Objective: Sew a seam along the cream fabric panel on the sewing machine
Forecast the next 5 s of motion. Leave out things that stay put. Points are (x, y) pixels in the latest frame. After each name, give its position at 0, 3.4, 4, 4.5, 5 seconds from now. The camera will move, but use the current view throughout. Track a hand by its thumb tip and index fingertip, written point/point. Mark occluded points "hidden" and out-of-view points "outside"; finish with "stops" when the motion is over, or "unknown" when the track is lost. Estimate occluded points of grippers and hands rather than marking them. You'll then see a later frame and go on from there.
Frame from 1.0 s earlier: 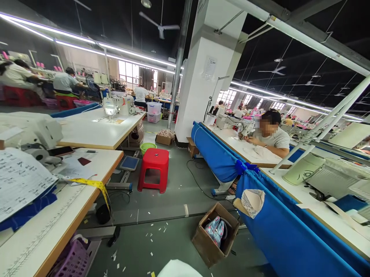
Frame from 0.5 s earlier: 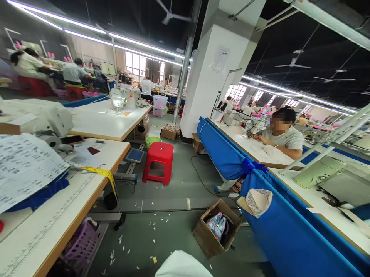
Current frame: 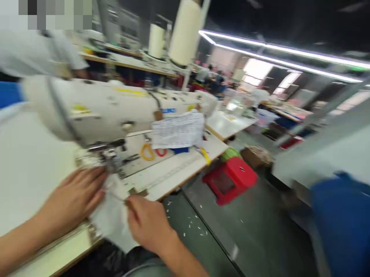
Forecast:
wooden-handled awl: (123, 200) hidden hidden (111, 195) (138, 187)
cream fabric panel: (114, 215) hidden hidden (103, 201) (100, 188)

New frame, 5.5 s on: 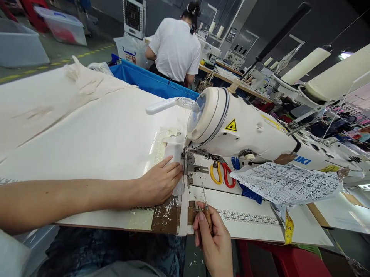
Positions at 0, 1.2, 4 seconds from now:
wooden-handled awl: (206, 211) (201, 206) hidden
cream fabric panel: (175, 163) (172, 146) (170, 131)
left hand: (176, 186)/(183, 173) (179, 179)/(183, 168) (79, 162)/(89, 164)

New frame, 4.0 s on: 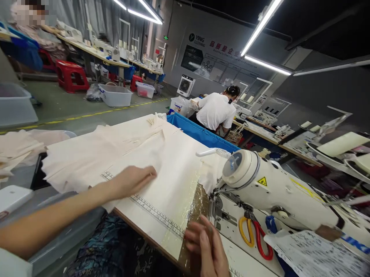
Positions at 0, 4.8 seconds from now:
left hand: (151, 175)/(152, 178) (206, 223)/(210, 214)

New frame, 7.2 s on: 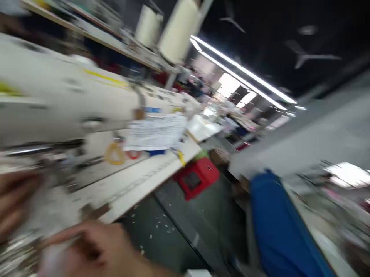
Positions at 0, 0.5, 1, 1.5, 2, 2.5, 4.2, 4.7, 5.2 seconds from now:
wooden-handled awl: hidden hidden (79, 197) (56, 189) (57, 187) (56, 185) hidden hidden hidden
cream fabric panel: hidden hidden (59, 225) (42, 222) (43, 218) (42, 219) (86, 246) (64, 266) (52, 265)

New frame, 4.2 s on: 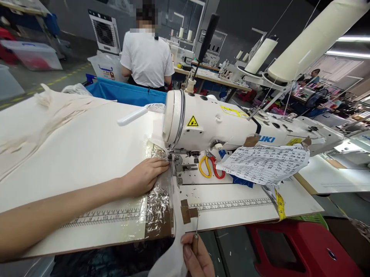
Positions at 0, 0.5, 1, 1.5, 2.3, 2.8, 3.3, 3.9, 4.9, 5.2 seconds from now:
wooden-handled awl: hidden hidden hidden (187, 214) (179, 193) (176, 187) (158, 189) (175, 179) (173, 177) (172, 177)
cream fabric panel: (175, 235) (163, 237) (160, 231) (165, 221) (160, 208) (158, 203) (153, 205) (161, 187) (160, 186) (158, 184)

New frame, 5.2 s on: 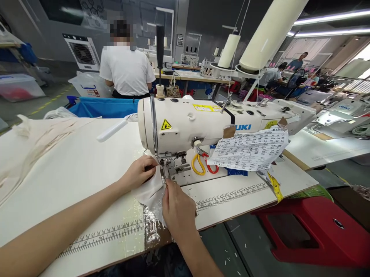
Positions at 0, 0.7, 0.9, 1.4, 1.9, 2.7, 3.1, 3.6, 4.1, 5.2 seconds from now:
wooden-handled awl: (165, 182) (166, 181) (166, 179) (165, 180) (165, 179) (179, 229) (177, 220) (172, 211) (168, 202) (173, 209)
cream fabric panel: (152, 192) (152, 192) (152, 191) (152, 192) (153, 193) (162, 224) (163, 221) (162, 214) (159, 201) (155, 195)
left hand: (156, 166)/(157, 169) (157, 166)/(157, 168) (157, 167)/(157, 169) (156, 167)/(156, 168) (155, 168)/(158, 171) (156, 185)/(164, 175) (158, 187)/(165, 174) (160, 197)/(166, 180) (158, 193)/(165, 178) (158, 189)/(165, 178)
right hand: (169, 190)/(165, 181) (170, 190)/(166, 181) (169, 189)/(166, 180) (169, 190)/(166, 179) (169, 189)/(167, 178) (182, 239)/(175, 222) (181, 227)/(174, 214) (180, 217)/(171, 207) (177, 210)/(167, 200) (177, 215)/(169, 212)

